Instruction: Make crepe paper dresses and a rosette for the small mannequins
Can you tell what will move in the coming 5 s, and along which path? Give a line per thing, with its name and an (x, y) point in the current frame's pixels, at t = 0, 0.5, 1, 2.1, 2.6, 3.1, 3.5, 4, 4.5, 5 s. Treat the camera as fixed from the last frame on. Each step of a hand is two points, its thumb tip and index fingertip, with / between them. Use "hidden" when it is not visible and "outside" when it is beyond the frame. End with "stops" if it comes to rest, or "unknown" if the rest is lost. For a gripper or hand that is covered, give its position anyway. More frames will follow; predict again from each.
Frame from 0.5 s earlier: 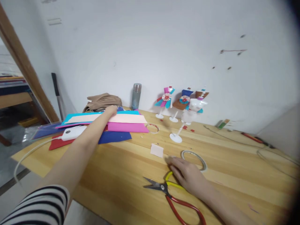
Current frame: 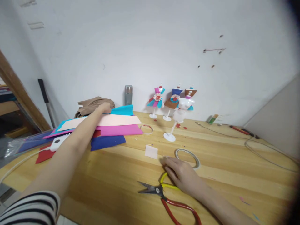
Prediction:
turquoise crepe paper sheet: (110, 111) (109, 94) (105, 65) (132, 108) (129, 131) (125, 143) (129, 148) (129, 146) (129, 145) (130, 148)
red and yellow scissors: (167, 196) (167, 196) (167, 196) (167, 196) (167, 196) (167, 196) (167, 196) (171, 200) (216, 213) (188, 180)
left hand: (112, 110)/(113, 109) (108, 92)/(111, 92) (96, 63)/(101, 65) (133, 96)/(130, 98) (119, 95)/(117, 96) unknown
right hand: (166, 165)/(163, 169) (165, 165)/(163, 169) (165, 165)/(163, 169) (139, 155)/(136, 141) (147, 138)/(147, 137) (141, 148)/(145, 148) (146, 145)/(153, 148) (189, 213)/(159, 189) outside/(191, 196) (173, 183)/(180, 189)

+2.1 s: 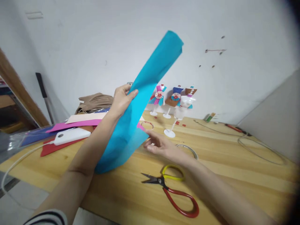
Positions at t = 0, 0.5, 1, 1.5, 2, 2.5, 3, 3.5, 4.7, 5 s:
turquoise crepe paper sheet: (138, 103) (134, 126) (129, 138) (133, 143) (134, 140) (133, 140) (135, 142) stops
red and yellow scissors: (169, 186) (169, 186) (169, 186) (169, 186) (172, 189) (214, 198) (190, 170) (188, 169) (186, 169) (182, 165)
left hand: (138, 92)/(136, 94) (123, 91)/(121, 93) unknown
right hand: (145, 148)/(140, 136) (151, 132)/(151, 132) (144, 143)/(147, 143) (149, 140)/(157, 143) (189, 200)/(161, 179) (208, 208)/(191, 185) (177, 173)/(182, 179) (176, 172)/(189, 180) (172, 169)/(186, 176) (170, 164)/(179, 173)

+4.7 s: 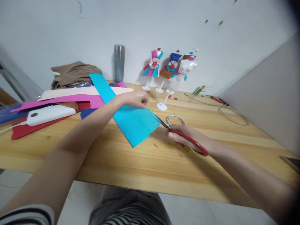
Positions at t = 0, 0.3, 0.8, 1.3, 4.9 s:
red and yellow scissors: (179, 134) (175, 132) (170, 129) (170, 130) (157, 119)
right hand: (166, 136)/(177, 141) (164, 132)/(171, 139) (157, 127)/(167, 136) (154, 128)/(167, 134) (144, 116)/(154, 122)

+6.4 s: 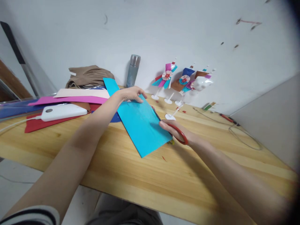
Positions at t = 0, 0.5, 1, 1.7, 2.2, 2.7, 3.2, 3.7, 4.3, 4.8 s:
red and yellow scissors: (170, 128) (168, 125) (165, 124) (162, 123) (161, 122) (161, 123) (160, 119) (159, 117) (159, 119) (157, 117)

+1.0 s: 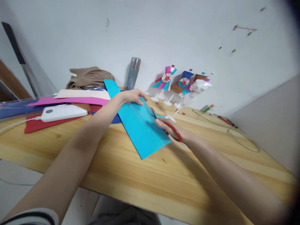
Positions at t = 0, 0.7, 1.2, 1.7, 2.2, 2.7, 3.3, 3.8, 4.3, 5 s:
red and yellow scissors: (165, 126) (162, 125) (161, 124) (162, 125) (160, 121) (159, 119) (159, 121) (157, 119) (155, 116) hidden

